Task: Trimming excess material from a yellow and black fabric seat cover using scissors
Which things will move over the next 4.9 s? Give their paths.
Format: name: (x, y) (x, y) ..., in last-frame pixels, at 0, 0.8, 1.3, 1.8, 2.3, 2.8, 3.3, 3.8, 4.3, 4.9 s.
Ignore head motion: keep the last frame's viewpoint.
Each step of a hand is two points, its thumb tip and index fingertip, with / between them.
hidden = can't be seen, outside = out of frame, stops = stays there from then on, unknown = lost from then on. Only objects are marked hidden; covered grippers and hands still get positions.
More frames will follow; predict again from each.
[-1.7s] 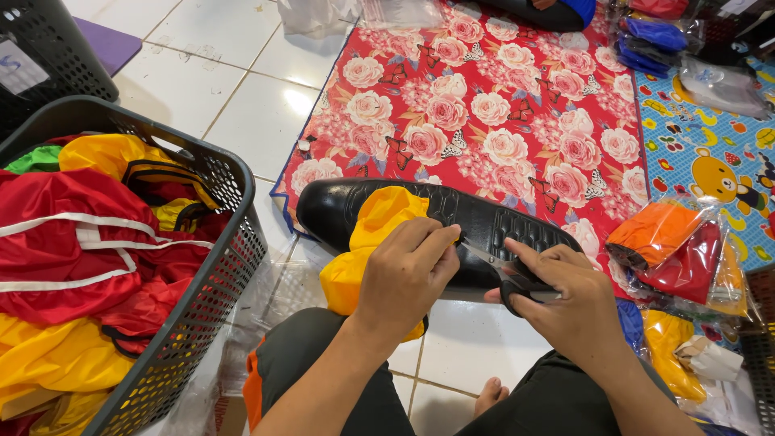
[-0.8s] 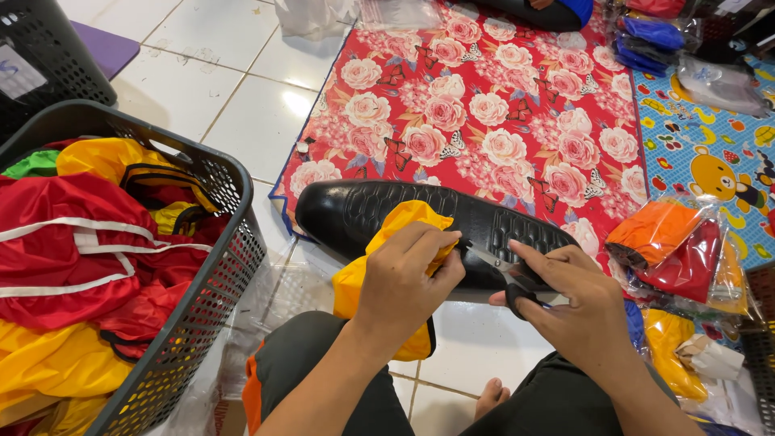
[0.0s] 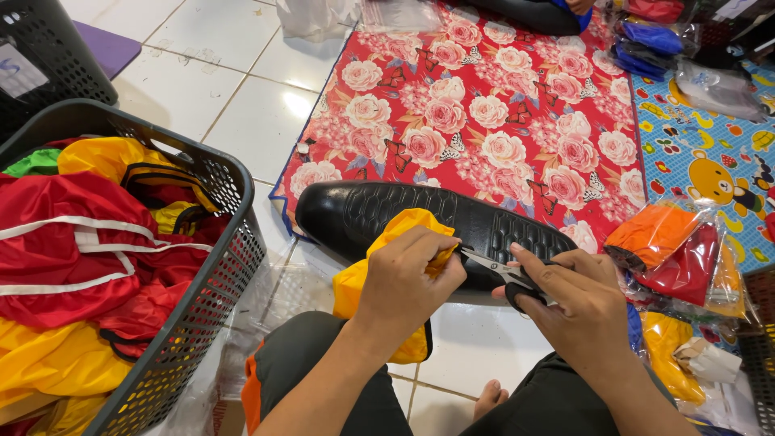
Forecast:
yellow fabric cover with black trim: (385, 264) (389, 263) (376, 248) (380, 255) (380, 257) (384, 259) (377, 258) (385, 259) (416, 267) (437, 283)
black-handled scissors: (511, 274) (519, 266) (509, 271) (508, 274) (506, 274) (507, 275) (505, 272) (517, 263) (541, 259) (564, 255)
left hand: (452, 256)/(452, 244) (448, 253)/(452, 237) (449, 252)/(456, 236) (449, 255)/(457, 241) (447, 256)/(455, 242) (446, 257)/(455, 244) (445, 257)/(451, 244) (448, 249)/(454, 231) (441, 237)/(450, 218) (453, 255)/(461, 228)
right hand: (510, 294)/(513, 252) (526, 289)/(531, 237) (518, 295)/(521, 245) (522, 299)/(516, 248) (518, 298)/(511, 249) (511, 291)/(510, 249) (509, 283)/(509, 246) (522, 284)/(521, 242) (539, 281)/(550, 230) (528, 285)/(573, 227)

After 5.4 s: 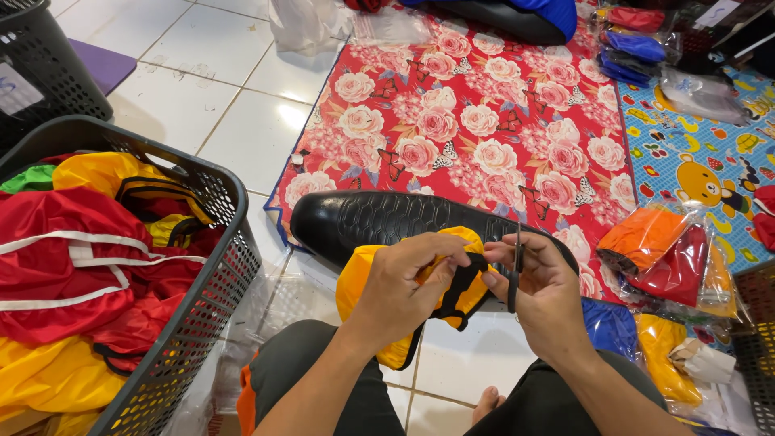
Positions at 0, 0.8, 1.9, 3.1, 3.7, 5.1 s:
yellow fabric cover with black trim: (418, 288) (442, 306) (443, 305) (441, 301) (442, 303) (447, 314)
black-handled scissors: (517, 260) (542, 250) (533, 248) (535, 247) (534, 248) (520, 257)
left hand: (452, 267)/(461, 258) (461, 267)/(459, 257) (463, 293)/(460, 264) (441, 262)/(457, 264) (457, 264)/(453, 261) (460, 287)/(452, 280)
right hand: (489, 279)/(505, 241) (512, 270)/(523, 238) (499, 262)/(517, 230) (498, 263)/(519, 230) (499, 262)/(520, 232) (492, 285)/(503, 252)

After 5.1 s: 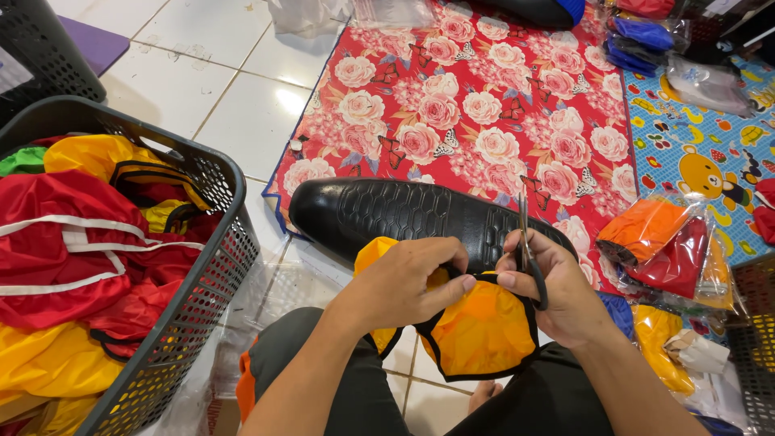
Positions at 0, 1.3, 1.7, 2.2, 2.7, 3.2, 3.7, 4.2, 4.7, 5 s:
yellow fabric cover with black trim: (451, 309) (444, 285) (396, 259) (393, 272) (389, 270) (390, 278) (384, 270) (391, 281) (387, 277) (376, 273)
black-handled scissors: (527, 252) (536, 257) (525, 265) (511, 268) (509, 266) stops
left hand: (466, 283)/(458, 275) (467, 258)/(472, 224) (463, 259)/(464, 226) (467, 263)/(468, 236) (467, 264)/(468, 232) (466, 263)/(466, 233) (464, 262)/(463, 233) (461, 264)/(460, 227) (461, 262)/(450, 218) (461, 263)/(454, 220)
right hand: (497, 280)/(508, 247) (506, 273)/(515, 221) (501, 302)/(547, 241) (508, 294)/(542, 250) (509, 293)/(539, 249) (515, 291)/(541, 250) (516, 294)/(535, 255) (519, 296)/(527, 267) (515, 294)/(521, 257) (514, 297)/(525, 266)

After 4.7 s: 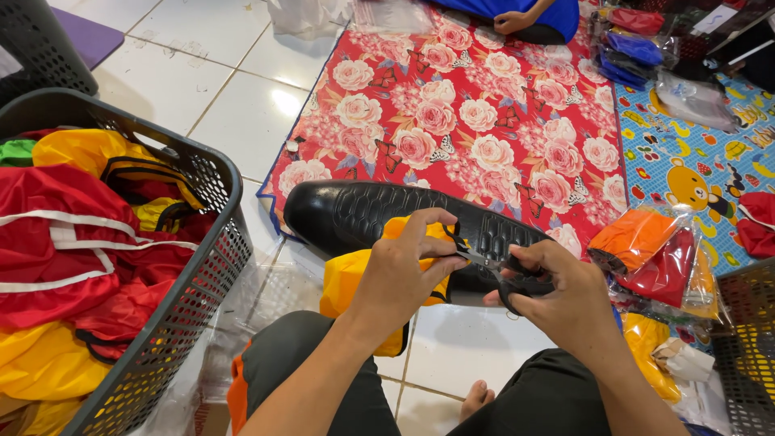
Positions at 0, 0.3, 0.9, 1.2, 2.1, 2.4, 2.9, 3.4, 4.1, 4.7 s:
yellow fabric cover with black trim: (385, 279) (375, 274) (407, 286) (398, 275) (419, 266) (409, 251) (380, 230) (406, 244) (479, 268) (481, 297)
black-handled scissors: (503, 270) (501, 271) (519, 257) (534, 245) (490, 232) (489, 235) (481, 240) (499, 246) stops
left hand: (459, 264)/(449, 221) (459, 266)/(453, 222) (458, 256)/(453, 223) (456, 244)/(446, 223) (449, 254)/(464, 218) (417, 215)/(440, 203) (410, 212)/(436, 184) (433, 228)/(448, 183) (489, 267)/(518, 225) (470, 255)/(482, 249)
right hand: (510, 297)/(516, 260) (509, 300)/(520, 269) (496, 282)/(522, 245) (509, 259)/(528, 229) (491, 247)/(499, 239) (480, 250)/(496, 242) (475, 249)/(497, 250) (487, 141)/(481, 144) (535, 239)/(548, 246) (533, 261)/(519, 252)

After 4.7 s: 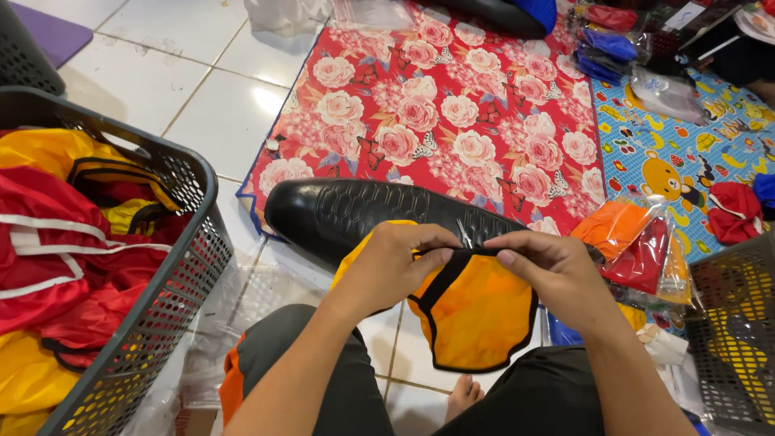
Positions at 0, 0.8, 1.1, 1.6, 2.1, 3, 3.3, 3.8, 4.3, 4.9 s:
yellow fabric cover with black trim: (454, 297) (484, 280) (508, 257) (454, 270) (430, 260) (465, 269) (465, 276) (446, 281) (432, 288) (440, 297)
left hand: (442, 255)/(453, 248) (430, 270)/(441, 252) (456, 255)/(464, 244) (470, 236)/(475, 221) (467, 240)/(480, 236) (477, 254)/(475, 234) (477, 257)/(499, 241) (476, 235)/(491, 229) (478, 244)/(498, 222) (493, 257)/(503, 241)
right hand: (505, 259)/(491, 251) (557, 231)/(547, 214) (642, 233)/(641, 218) (580, 216)/(605, 182) (484, 272)/(500, 238) (523, 273)/(516, 285) (530, 271)/(531, 290) (527, 250)/(538, 280) (516, 272)/(544, 281) (524, 260)/(537, 252)

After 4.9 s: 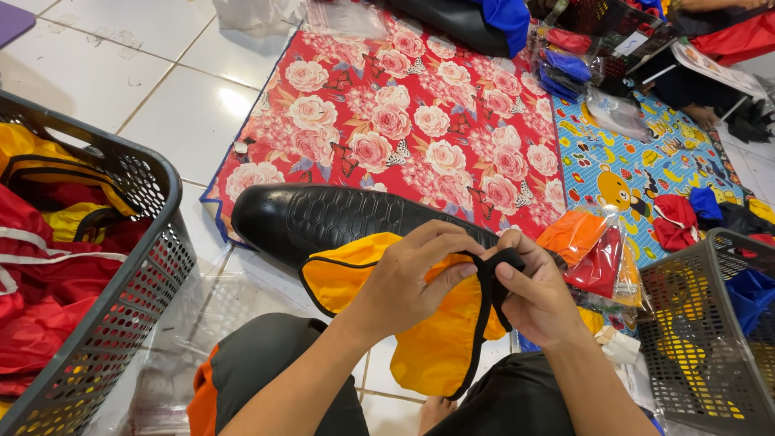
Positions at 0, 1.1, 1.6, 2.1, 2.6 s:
yellow fabric cover with black trim: (418, 305) (423, 323) (435, 294) (435, 320) (393, 302)
left hand: (472, 265)/(482, 248) (469, 262)/(473, 252) (467, 263)/(467, 247) (450, 276)/(460, 251) (423, 244)/(435, 241)
right hand: (499, 267)/(511, 259) (481, 257)/(499, 252) (487, 253)/(509, 261) (500, 248)/(517, 244) (473, 248)/(435, 253)

